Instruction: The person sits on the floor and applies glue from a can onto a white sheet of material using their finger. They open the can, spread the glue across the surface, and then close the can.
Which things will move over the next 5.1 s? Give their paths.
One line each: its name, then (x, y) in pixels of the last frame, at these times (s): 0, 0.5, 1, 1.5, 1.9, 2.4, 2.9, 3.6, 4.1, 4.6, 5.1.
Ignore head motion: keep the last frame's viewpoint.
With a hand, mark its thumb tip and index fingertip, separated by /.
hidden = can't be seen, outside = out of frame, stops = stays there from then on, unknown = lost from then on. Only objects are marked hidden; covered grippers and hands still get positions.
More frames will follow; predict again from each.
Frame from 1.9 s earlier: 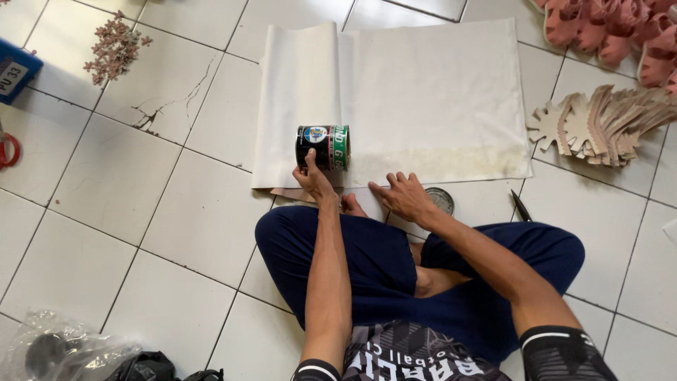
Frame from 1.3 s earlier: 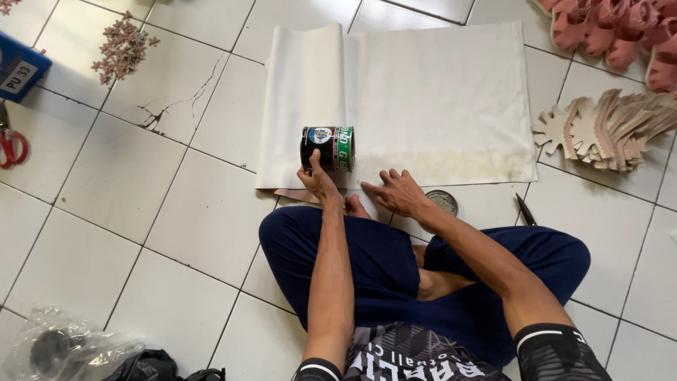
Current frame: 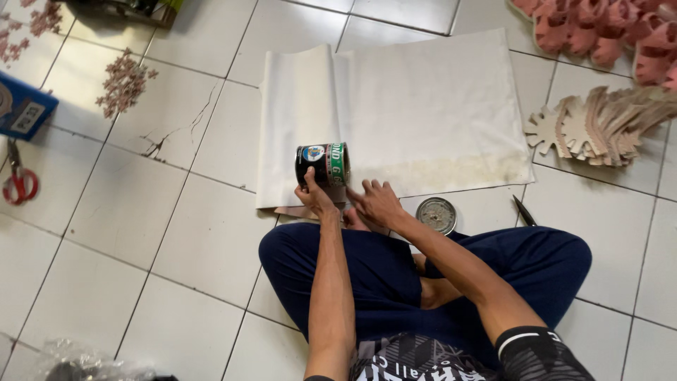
black and green glue can: (323, 165) (317, 163) (311, 163) (303, 163) (301, 164) (305, 165) (292, 165) (386, 129) (387, 119) (386, 124) (388, 125)
round metal can lid: (436, 216) (436, 216) (436, 216) (436, 216) (436, 216) (436, 216) (436, 216) (467, 183) (435, 103) (392, 104) (389, 110)
left hand: (308, 167)/(307, 176) (303, 166)/(299, 174) (297, 169)/(290, 176) (289, 168)/(282, 175) (287, 169)/(280, 174) (290, 168)/(282, 174) (276, 175)/(279, 170) (360, 128)/(382, 132) (366, 129)/(369, 135) (373, 135)/(366, 108) (383, 137)/(368, 108)
right hand: (355, 203)/(346, 187) (450, 185)/(458, 176) (465, 186)/(473, 171) (510, 167)/(535, 140) (503, 177)/(513, 161) (449, 173)/(455, 154) (452, 189)/(477, 162) (440, 202)/(490, 161) (417, 131)/(457, 74) (382, 120)/(405, 70) (386, 109)/(406, 66)

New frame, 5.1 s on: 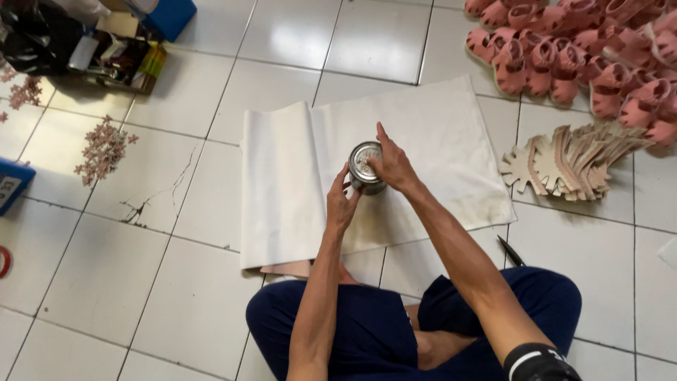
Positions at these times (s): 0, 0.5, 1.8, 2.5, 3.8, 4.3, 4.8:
left hand: (365, 185)/(347, 158) (368, 167)/(339, 157) (367, 165)/(328, 157) (378, 156)/(372, 135) (370, 168)/(348, 153) (371, 169)/(347, 149) (372, 169)/(351, 147)
right hand: (365, 159)/(379, 118) (401, 146)/(399, 138) (388, 166)/(377, 145) (390, 172)/(386, 142) (392, 161)/(378, 159) (392, 177)/(383, 155) (388, 182)/(383, 158)

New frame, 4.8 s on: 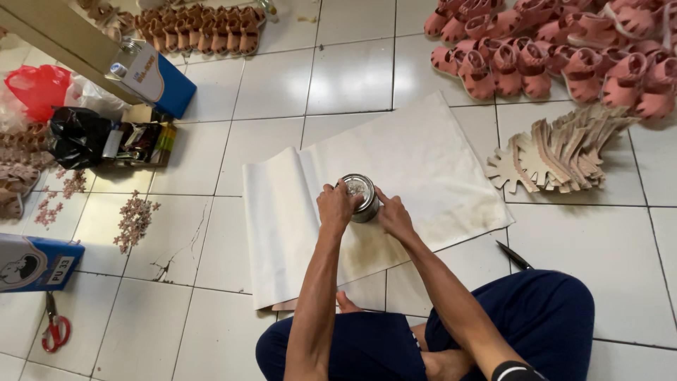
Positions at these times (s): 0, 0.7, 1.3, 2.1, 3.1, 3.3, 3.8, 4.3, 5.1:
left hand: (362, 196)/(340, 179) (352, 193)/(349, 188) (355, 198)/(349, 185) (354, 199)/(342, 192) (353, 204)/(339, 190) (351, 208)/(338, 189) (357, 207)/(342, 188) (358, 205)/(345, 187) (361, 203)/(346, 185)
right hand: (381, 206)/(373, 184) (383, 194)/(363, 182) (384, 194)/(373, 191) (367, 194)/(365, 192) (381, 198)/(374, 183) (355, 203)/(352, 183) (365, 175)/(352, 169) (358, 194)/(361, 197) (353, 188)/(351, 177)

